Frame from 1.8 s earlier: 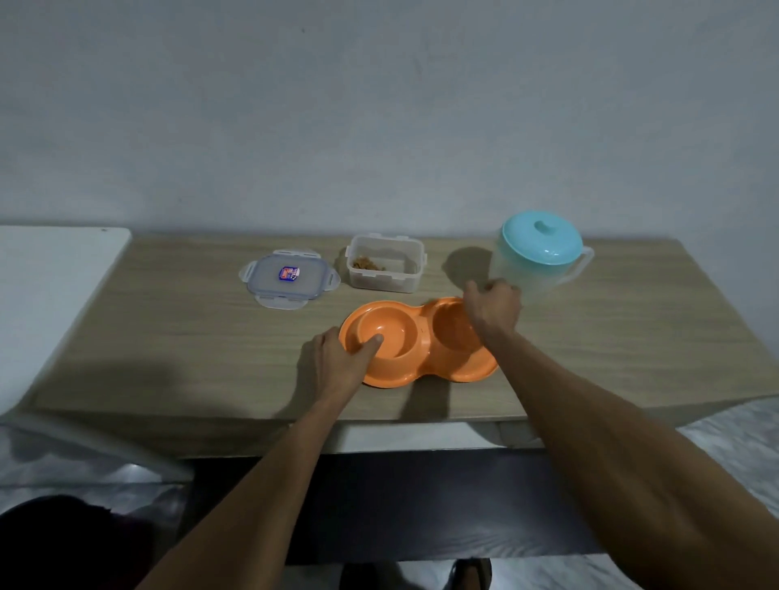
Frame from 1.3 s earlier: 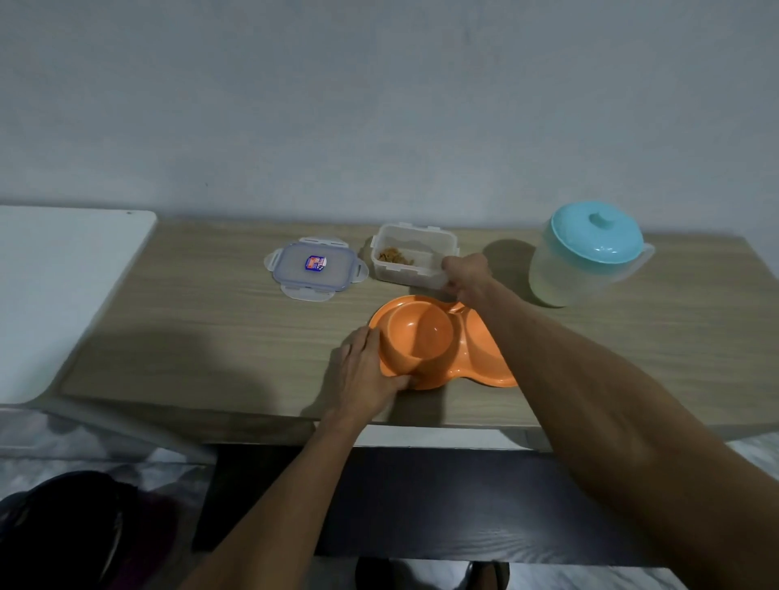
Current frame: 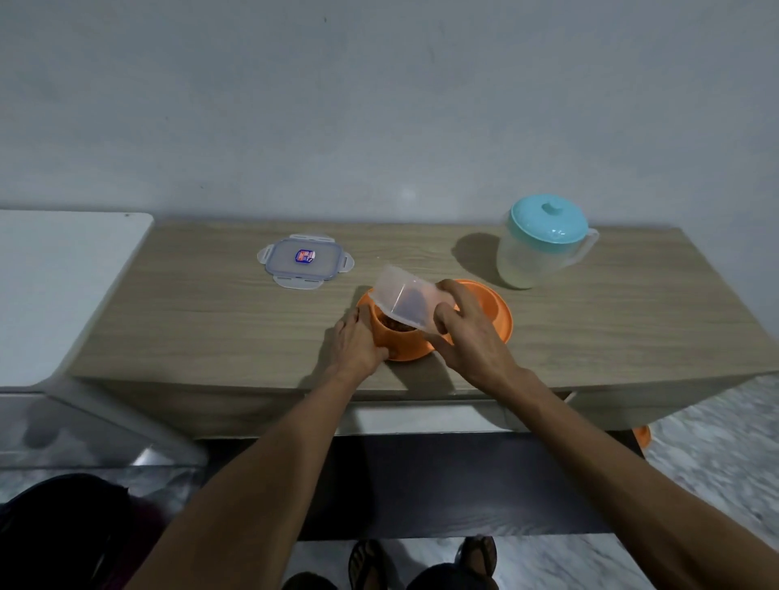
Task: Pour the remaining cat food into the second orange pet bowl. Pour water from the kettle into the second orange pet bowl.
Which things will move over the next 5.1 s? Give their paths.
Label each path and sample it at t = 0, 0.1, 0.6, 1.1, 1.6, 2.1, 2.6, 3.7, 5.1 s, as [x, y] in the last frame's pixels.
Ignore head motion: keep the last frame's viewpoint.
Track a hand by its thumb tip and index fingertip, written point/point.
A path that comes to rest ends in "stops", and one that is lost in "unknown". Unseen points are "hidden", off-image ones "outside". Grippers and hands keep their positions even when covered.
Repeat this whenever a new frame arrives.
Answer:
clear plastic food container: [411, 300] [408, 305] [408, 309] [414, 243] [398, 251] stops
water pitcher with turquoise lid: [542, 240] [542, 240] [542, 240] [542, 240] [542, 240] [542, 240] [541, 239] [536, 255] [537, 265]
left hand: [395, 355]/[366, 297] [394, 355]/[366, 304] [396, 352]/[368, 303] [397, 353]/[368, 303] [394, 349]/[365, 299] [446, 332]/[411, 279] [473, 339]/[439, 291] [457, 339]/[440, 292] [449, 337]/[439, 296]
right hand: [430, 331]/[445, 325] [428, 335]/[438, 326] [443, 343]/[445, 330] [441, 249]/[456, 249] [431, 257]/[431, 258] [500, 185]/[496, 182] [601, 216]/[583, 227] [577, 215]/[580, 237] [566, 212]/[577, 237]

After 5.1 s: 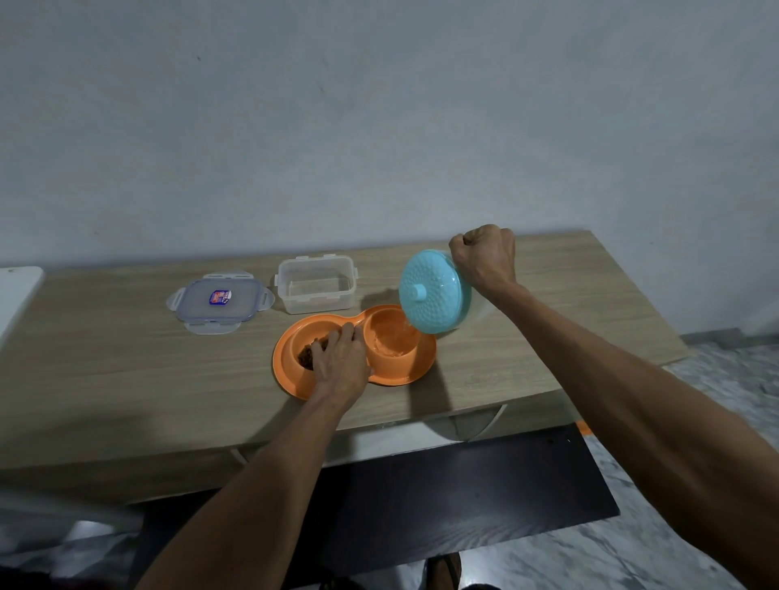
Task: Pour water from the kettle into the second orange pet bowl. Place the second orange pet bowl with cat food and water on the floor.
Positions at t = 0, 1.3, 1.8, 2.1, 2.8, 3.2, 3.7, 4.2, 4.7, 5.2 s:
orange double pet bowl: [359, 348] [359, 348] [359, 348] [359, 348] [359, 348] [359, 348] [359, 348] [357, 351] [375, 361] [532, 389]
water pitcher with turquoise lid: [444, 291] [450, 285] [456, 276] [465, 272] [441, 262] stops
left hand: [374, 368]/[361, 327] [372, 367]/[359, 328] [372, 367]/[359, 330] [370, 365]/[359, 327] [366, 367]/[357, 326] [367, 367]/[356, 325] [342, 345]/[312, 309] [307, 348]/[279, 367] [323, 358]/[305, 370] [480, 374]/[457, 380]
right hand: [466, 236]/[475, 262] [471, 228]/[481, 256] [491, 236]/[500, 251] [495, 245]/[507, 252] [467, 250]/[469, 250] [474, 242]/[473, 252] [504, 293]/[497, 299] [411, 328]/[435, 342] [432, 348]/[449, 363] [604, 392]/[614, 409]

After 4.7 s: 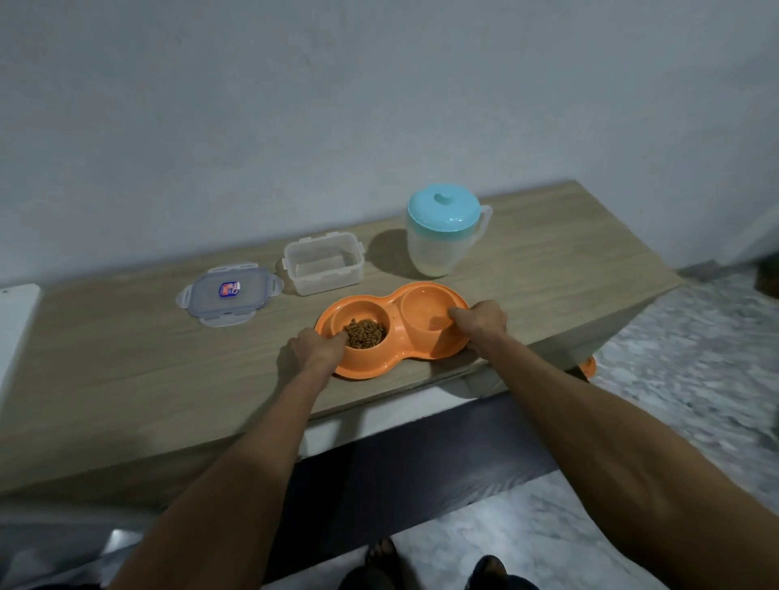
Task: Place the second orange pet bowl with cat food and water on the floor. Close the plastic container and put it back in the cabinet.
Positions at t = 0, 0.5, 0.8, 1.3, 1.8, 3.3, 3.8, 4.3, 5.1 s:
orange double pet bowl: [394, 328] [536, 330] [671, 339] outside outside hidden hidden [606, 362] [606, 362]
left hand: [345, 332]/[328, 346] [498, 324]/[475, 334] [643, 330]/[608, 337] outside outside/[773, 258] unknown
right hand: [447, 308]/[463, 321] [613, 324]/[622, 339] outside outside outside unknown

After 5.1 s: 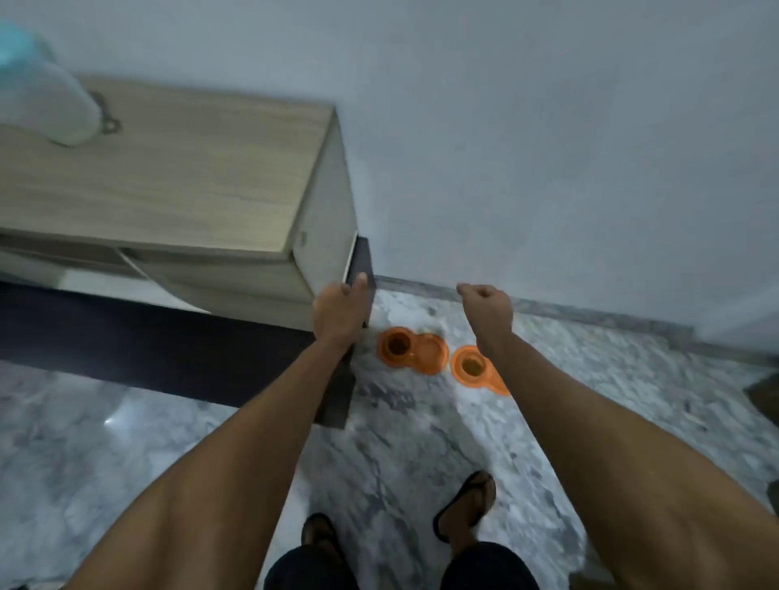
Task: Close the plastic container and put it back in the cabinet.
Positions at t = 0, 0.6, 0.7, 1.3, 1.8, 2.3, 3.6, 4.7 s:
left hand: [361, 274]/[358, 312] outside outside outside outside outside outside outside
right hand: [460, 286]/[462, 295] [122, 214]/[139, 229] [72, 200]/[93, 210] outside outside outside/[18, 100] outside/[18, 105] outside/[17, 61]

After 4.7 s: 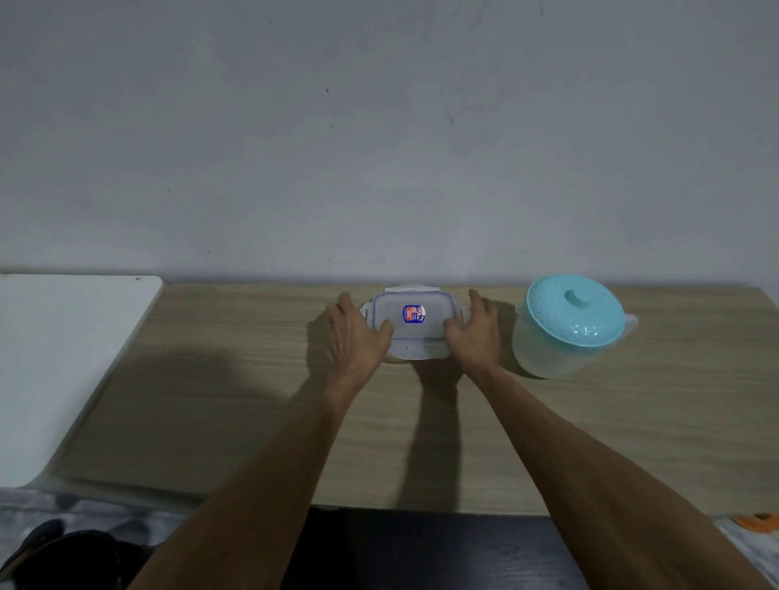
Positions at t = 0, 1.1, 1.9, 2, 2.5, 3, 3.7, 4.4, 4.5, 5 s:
clear plastic food container: [414, 327] [411, 328] [415, 328] [414, 327] [411, 328] [419, 339] [416, 530] [391, 571] [388, 541] [380, 468]
blue-rimmed container lid with sticker: [414, 316] [413, 317] [414, 317] [413, 317] [411, 317] [420, 329] [417, 510] [391, 555] [387, 527] [378, 453]
left hand: [390, 325]/[348, 298] [397, 353]/[388, 297] [405, 333]/[386, 293] [402, 328]/[384, 292] [402, 326]/[380, 331] [397, 345]/[390, 342] [374, 517]/[364, 528] [358, 574]/[342, 568] [357, 548]/[343, 538] [350, 478]/[342, 468]
right hand: [449, 319]/[473, 292] [420, 358]/[409, 288] [430, 315]/[452, 328] [431, 314]/[454, 326] [431, 313]/[448, 329] [444, 326]/[450, 338] [458, 525]/[459, 544] [419, 555]/[424, 563] [415, 526]/[420, 530] [403, 456]/[413, 450]

